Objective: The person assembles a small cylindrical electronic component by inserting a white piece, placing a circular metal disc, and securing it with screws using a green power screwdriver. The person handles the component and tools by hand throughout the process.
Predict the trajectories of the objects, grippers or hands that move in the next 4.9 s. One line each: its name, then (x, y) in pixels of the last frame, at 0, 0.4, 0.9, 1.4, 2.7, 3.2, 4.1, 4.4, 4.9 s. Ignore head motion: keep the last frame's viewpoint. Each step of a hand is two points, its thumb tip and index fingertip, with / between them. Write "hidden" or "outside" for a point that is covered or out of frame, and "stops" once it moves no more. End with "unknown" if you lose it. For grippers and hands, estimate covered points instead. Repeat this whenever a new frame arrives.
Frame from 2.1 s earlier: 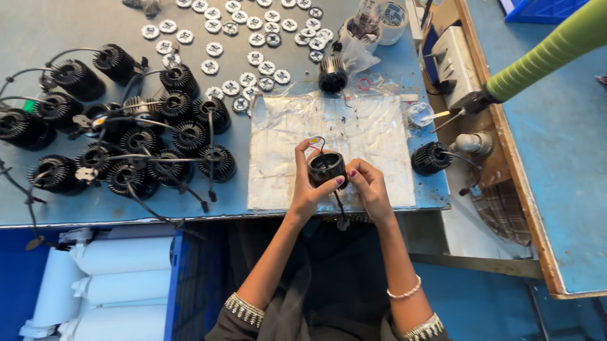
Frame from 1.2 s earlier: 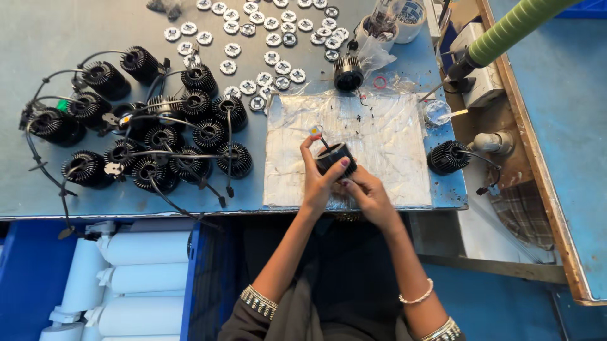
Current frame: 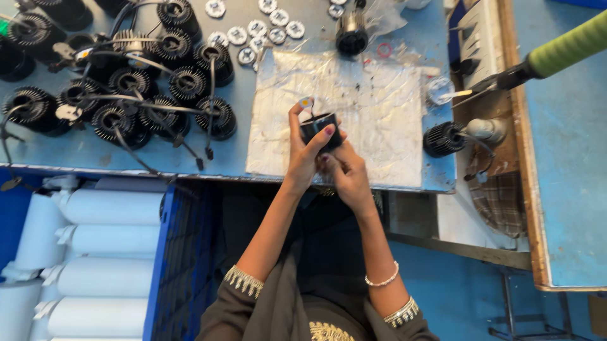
black cylindrical lamp housing: (321, 133) (320, 135) (326, 131) (326, 135) (358, 226) (347, 174) (340, 181) (345, 185) (347, 182)
small white square LED chip: (306, 103) (310, 109) (317, 112) (317, 115) (366, 227) (352, 174) (349, 184) (349, 189) (348, 192)
left hand: (330, 128)/(310, 103) (327, 129)/(309, 102) (334, 128)/(318, 99) (328, 125)/(314, 104) (374, 253)/(360, 186) (358, 199)/(355, 165) (340, 188)/(340, 182) (342, 196)/(340, 190) (340, 199)/(341, 190)
right hand: (328, 157)/(321, 153) (328, 165)/(329, 173) (332, 156)/(325, 150) (331, 157)/(326, 163) (371, 232)/(368, 221) (359, 174)/(359, 167) (355, 193)/(352, 178) (335, 207)/(346, 161) (334, 195)/(358, 167)

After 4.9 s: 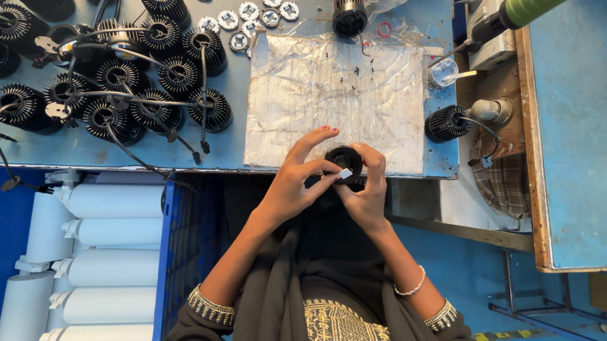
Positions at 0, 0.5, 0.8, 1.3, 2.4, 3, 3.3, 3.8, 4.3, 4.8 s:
black cylindrical lamp housing: (344, 164) (348, 153) (348, 129) (347, 128) (347, 125) stops
small white square LED chip: (345, 174) (348, 161) (353, 133) (350, 130) (351, 126) stops
left hand: (338, 182)/(338, 173) (339, 167)/(341, 158) (346, 136)/(344, 131) (342, 133)/(343, 131) (342, 131)/(341, 126) stops
right hand: (331, 177)/(356, 148) (336, 160)/(361, 132) (346, 155)/(362, 113) (431, 107)/(429, 112) (458, 68)/(457, 66) (468, 62)/(465, 66) (469, 60)/(466, 65) (466, 61)/(464, 58) (472, 62)/(468, 66) (471, 63)/(470, 64)

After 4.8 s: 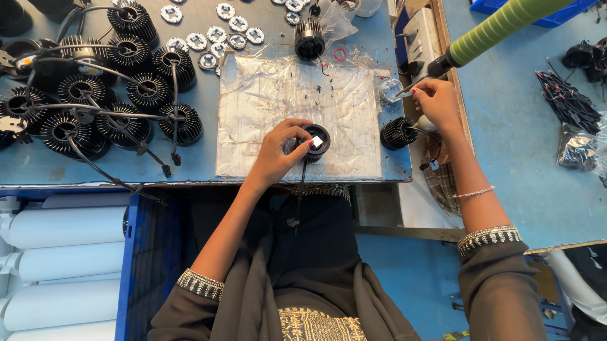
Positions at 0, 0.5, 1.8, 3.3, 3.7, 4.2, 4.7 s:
thin wooden paste applicator stick: (404, 95) (408, 97) (403, 97) (323, 145) (319, 147) (318, 151) (322, 147)
right hand: (414, 90)/(413, 91) (417, 92)/(416, 93) (417, 94)/(412, 93) (334, 154)/(333, 147) (330, 159)/(328, 150) (331, 162)/(325, 153) (335, 152)/(333, 144)

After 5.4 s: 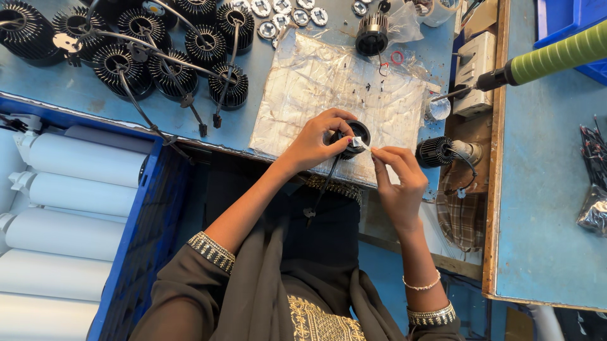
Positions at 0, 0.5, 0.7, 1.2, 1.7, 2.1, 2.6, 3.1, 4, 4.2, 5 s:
thin wooden paste applicator stick: (366, 147) (365, 153) (367, 152) (367, 150) (365, 153) (371, 150) (372, 145) (367, 149) (369, 155) (371, 150) (460, 145)
right hand: (374, 157)/(375, 149) (373, 165)/(374, 157) (378, 164)/(378, 156) (376, 163)/(377, 153) (374, 167)/(376, 157) (380, 156)/(380, 148) (382, 153)/(382, 144) (377, 160)/(378, 152) (379, 163)/(380, 155) (384, 161)/(384, 153) (472, 156)/(473, 148)

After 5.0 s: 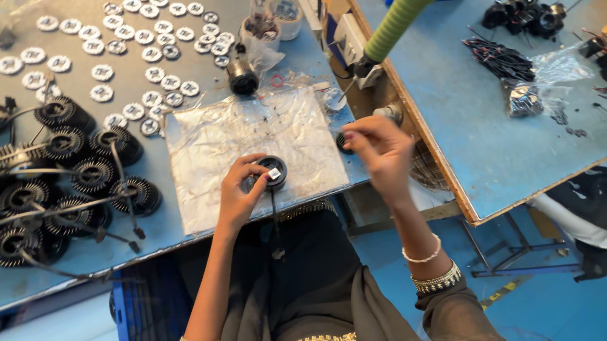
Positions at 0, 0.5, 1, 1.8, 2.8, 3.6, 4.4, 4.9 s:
small white square LED chip: (274, 173) (273, 173) (270, 170) (265, 172) (262, 171) (263, 167) (266, 168) (264, 173)
thin wooden paste applicator stick: (340, 131) (405, 76) (342, 100) stops
left hand: (267, 177)/(267, 173) (266, 176)/(267, 173) (263, 174)/(265, 170) (259, 175)/(259, 173) (255, 175)/(251, 176) (259, 177)/(256, 168) (262, 178)/(261, 165) (267, 179)/(262, 168)
right hand: (351, 134)/(348, 128) (425, 77)/(420, 76) (352, 94)/(350, 86) (274, 171)/(273, 167) (270, 166)/(272, 164) (273, 165)/(275, 161) (274, 165)/(276, 161) (263, 179)/(268, 166)

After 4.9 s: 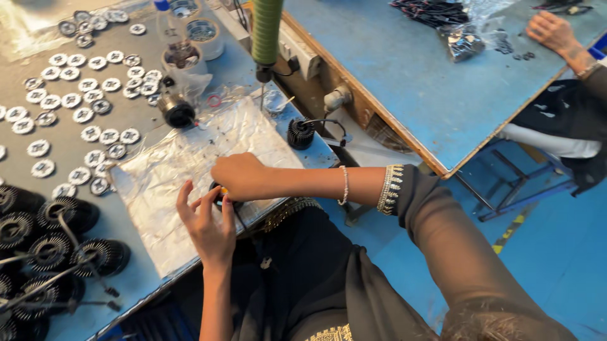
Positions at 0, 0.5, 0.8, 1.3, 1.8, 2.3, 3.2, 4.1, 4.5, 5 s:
black cylindrical lamp housing: (228, 195) (221, 195) (227, 192) (231, 210) (232, 211) (235, 212) (231, 211) (287, 305) (283, 317) (236, 230)
small white square LED chip: (224, 191) (226, 190) (228, 189) (232, 206) (232, 209) (233, 209) (229, 210) (282, 300) (278, 313) (235, 229)
left hand: (226, 198)/(218, 188) (236, 200)/(219, 187) (244, 201)/(225, 186) (250, 222)/(228, 204) (252, 224)/(229, 208) (252, 224)/(232, 208) (252, 223)/(227, 208) outside/(272, 313) outside/(267, 322) (255, 240)/(233, 227)
right hand: (228, 196)/(229, 183) (226, 193)/(224, 186) (249, 193)/(236, 184) (254, 215)/(241, 206) (258, 217)/(239, 208) (263, 219)/(240, 211) (264, 222)/(259, 206) (332, 279)/(321, 247) (313, 309)/(297, 279) (265, 233)/(251, 224)

